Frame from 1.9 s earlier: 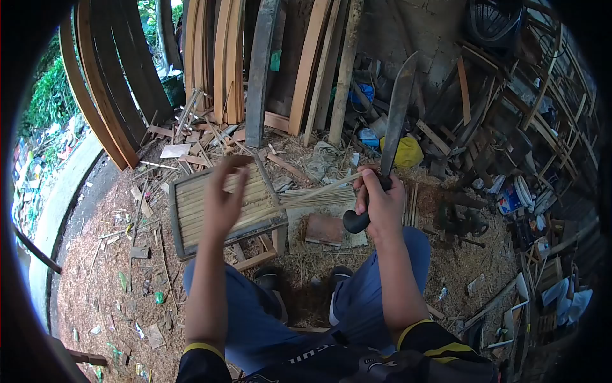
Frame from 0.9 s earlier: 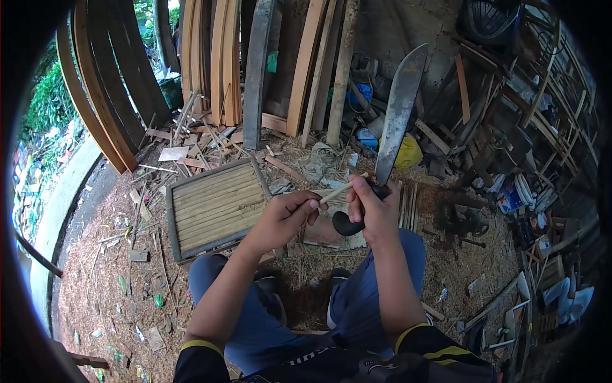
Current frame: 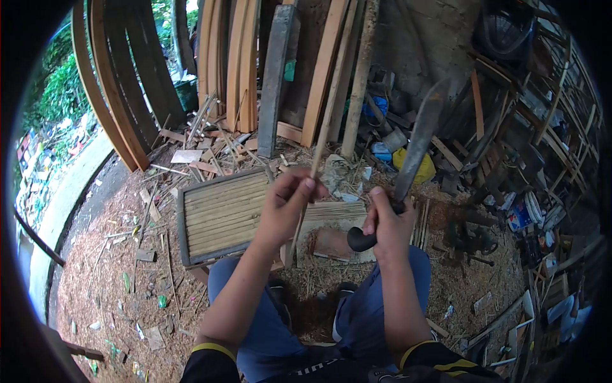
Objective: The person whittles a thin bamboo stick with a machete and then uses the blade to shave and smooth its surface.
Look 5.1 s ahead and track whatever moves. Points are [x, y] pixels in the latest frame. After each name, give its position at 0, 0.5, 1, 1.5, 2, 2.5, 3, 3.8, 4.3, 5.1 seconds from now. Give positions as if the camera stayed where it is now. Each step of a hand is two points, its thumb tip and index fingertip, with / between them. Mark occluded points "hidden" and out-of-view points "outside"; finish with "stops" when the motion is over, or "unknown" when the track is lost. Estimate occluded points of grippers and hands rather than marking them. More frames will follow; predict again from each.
machete with black handle: [412, 161] [394, 168] [372, 171] [360, 176] [347, 180] [319, 190] [308, 187] [294, 199] [256, 212] [249, 222]
thin bamboo stick: [307, 196] [268, 177] [270, 183] [271, 181] [271, 178] [265, 180] [266, 182] [256, 196] [272, 215] [286, 232]
left hand: [310, 180]/[316, 178] [261, 162]/[262, 155] [266, 164]/[263, 161] [267, 167]/[262, 160] [269, 166]/[265, 161] [264, 172]/[260, 160] [267, 177]/[244, 149] [239, 186]/[234, 167] [241, 216]/[235, 201] [261, 249]/[261, 248]
right hand: [375, 189]/[375, 195] [366, 193]/[367, 200] [347, 201]/[349, 208] [339, 204]/[342, 212] [330, 212]/[332, 219] [309, 224]/[310, 230] [301, 225]/[302, 232] [297, 233]/[295, 247] [284, 251]/[287, 260] [287, 260]/[287, 268]

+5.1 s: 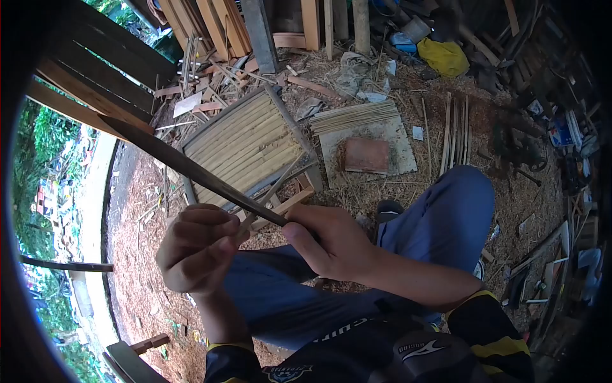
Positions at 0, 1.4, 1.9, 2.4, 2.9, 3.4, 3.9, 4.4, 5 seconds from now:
machete with black handle: [220, 187] [232, 187] [253, 168] [263, 168] [248, 172] [274, 162] [295, 155] [292, 133] [314, 111]
thin bamboo stick: [268, 195] [266, 185] [269, 186] [266, 187] [258, 187] [248, 186] [249, 180] [228, 163] [236, 161]
left hand: [237, 231]/[226, 243] [227, 230]/[208, 225] [222, 226]/[205, 222] [225, 223]/[206, 228] [218, 218]/[198, 221] [199, 207]/[182, 210] [191, 208]/[179, 208] [168, 181]/[153, 174] [183, 167]/[169, 160]
right hand: [286, 230]/[292, 234] [291, 224]/[300, 231] [297, 204]/[306, 217] [299, 196]/[308, 210] [296, 200]/[306, 210] [303, 183]/[312, 198] [315, 176]/[323, 193] [313, 152]/[323, 182] [338, 137]/[343, 176]

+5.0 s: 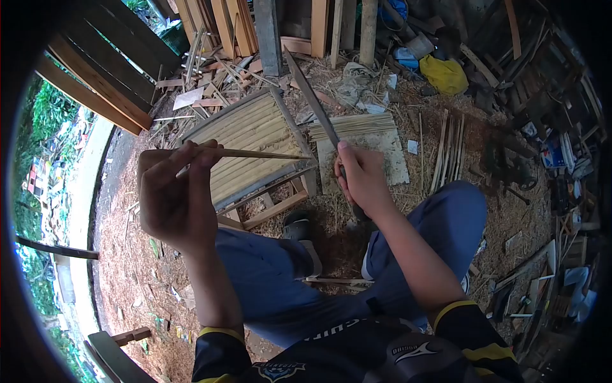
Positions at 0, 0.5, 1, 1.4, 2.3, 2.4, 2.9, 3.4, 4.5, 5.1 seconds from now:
machete with black handle: [322, 117] [299, 128] [287, 127] [283, 131] [277, 151] [254, 161] [243, 182] [255, 171] [256, 165] [298, 154]
thin bamboo stick: [253, 154] [258, 154] [257, 156] [258, 156] [276, 173] [289, 179] [299, 188] [283, 188] [264, 186] [259, 185]
left hand: [200, 154]/[188, 145] [199, 158]/[190, 145] [206, 160]/[196, 152] [207, 161]/[198, 154] [241, 183]/[230, 182] [259, 193]/[246, 192] [266, 217]/[253, 226] [247, 218]/[234, 220] [220, 205]/[202, 208] [209, 199]/[195, 199]
right hand: [343, 143]/[343, 180] [328, 159]/[332, 191] [324, 165]/[328, 199] [323, 168]/[327, 202] [315, 192]/[321, 215] [310, 206]/[319, 227] [306, 219]/[317, 232] [302, 211]/[310, 221] [304, 199]/[308, 210] [317, 178]/[323, 196]

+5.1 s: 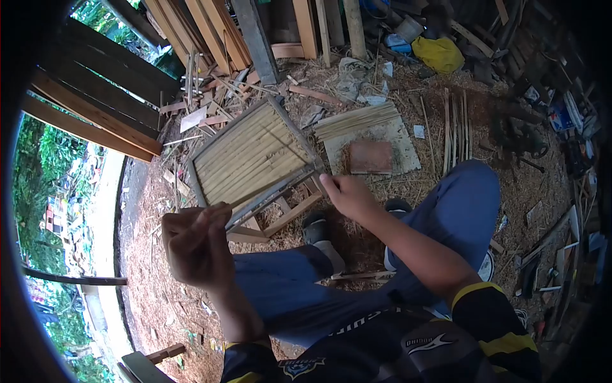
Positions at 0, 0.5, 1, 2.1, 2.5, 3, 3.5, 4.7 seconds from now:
machete with black handle: [300, 157] [259, 175] [266, 170] [272, 176] [272, 171] [297, 158] [290, 166] [303, 160]
thin bamboo stick: [256, 192] [260, 196] [263, 192] [259, 205] [256, 202] [254, 204] [252, 202] [261, 204]
left hand: [215, 211]/[201, 212] [222, 223]/[209, 219] [220, 217]/[207, 213] [230, 231]/[219, 241] [226, 229]/[219, 237] [222, 233]/[215, 238] [216, 232]/[212, 236] [229, 254]/[228, 248]
right hand: [322, 177]/[332, 194] [300, 198]/[312, 208] [306, 194]/[316, 207] [310, 197]/[319, 207] [312, 195]/[322, 205] [320, 186]/[327, 196] [319, 188]/[327, 198] [325, 182]/[331, 189]

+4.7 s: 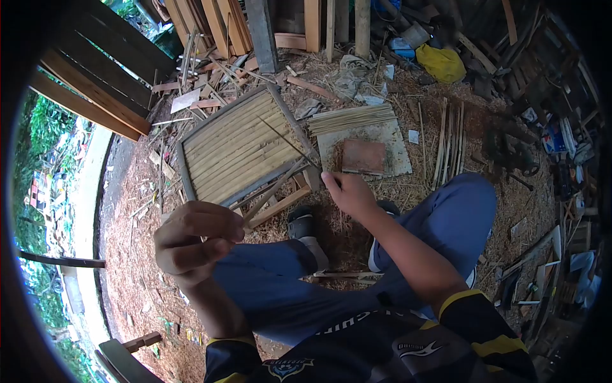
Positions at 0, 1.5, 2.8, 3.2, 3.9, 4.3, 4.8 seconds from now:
machete with black handle: [300, 152] [260, 146] [302, 146] [308, 151] [294, 149] [312, 150] [295, 144]
thin bamboo stick: [268, 195] [237, 159] [267, 155] [261, 158] [259, 158] [260, 157] [253, 158]
left hand: [227, 250]/[226, 243] [189, 166]/[176, 158] [200, 163]/[202, 147] [193, 165]/[195, 146] [193, 166]/[197, 148] [191, 160]/[197, 142] [190, 160]/[193, 143]
right hand: [322, 177]/[326, 185] [297, 182]/[303, 194] [321, 175]/[326, 188] [324, 173]/[330, 188] [325, 174]/[331, 190] [332, 170]/[337, 189] [321, 169]/[326, 187]

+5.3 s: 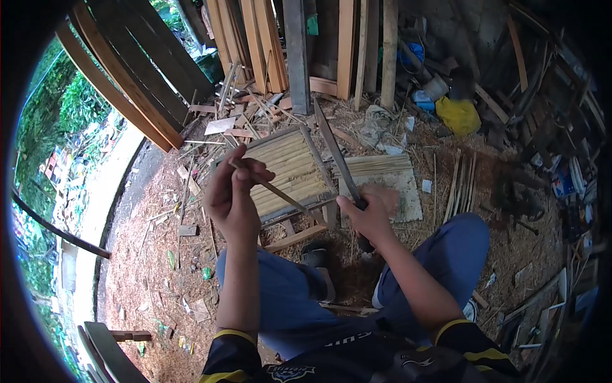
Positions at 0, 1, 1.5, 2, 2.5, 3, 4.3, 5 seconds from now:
machete with black handle: [341, 165] [378, 165] [399, 168] [424, 155] [417, 131] [401, 147] [389, 164] [398, 125]
thin bamboo stick: [276, 191] [353, 189] [376, 196] [398, 177] [400, 183] [417, 188] [407, 185] [402, 189]
left hand: [237, 167]/[239, 144] [335, 128]/[327, 118] [350, 115]/[357, 112] [388, 142]/[398, 156] [403, 150]/[412, 164] [423, 156]/[430, 173] [412, 168]/[419, 184] [409, 159]/[415, 178]
right hand: [340, 198]/[346, 210] [365, 210]/[373, 213] [378, 220]/[389, 214] [410, 195]/[413, 201] [450, 175]/[457, 173] [440, 169]/[460, 152] [419, 178]/[446, 161] [431, 150]/[448, 149]

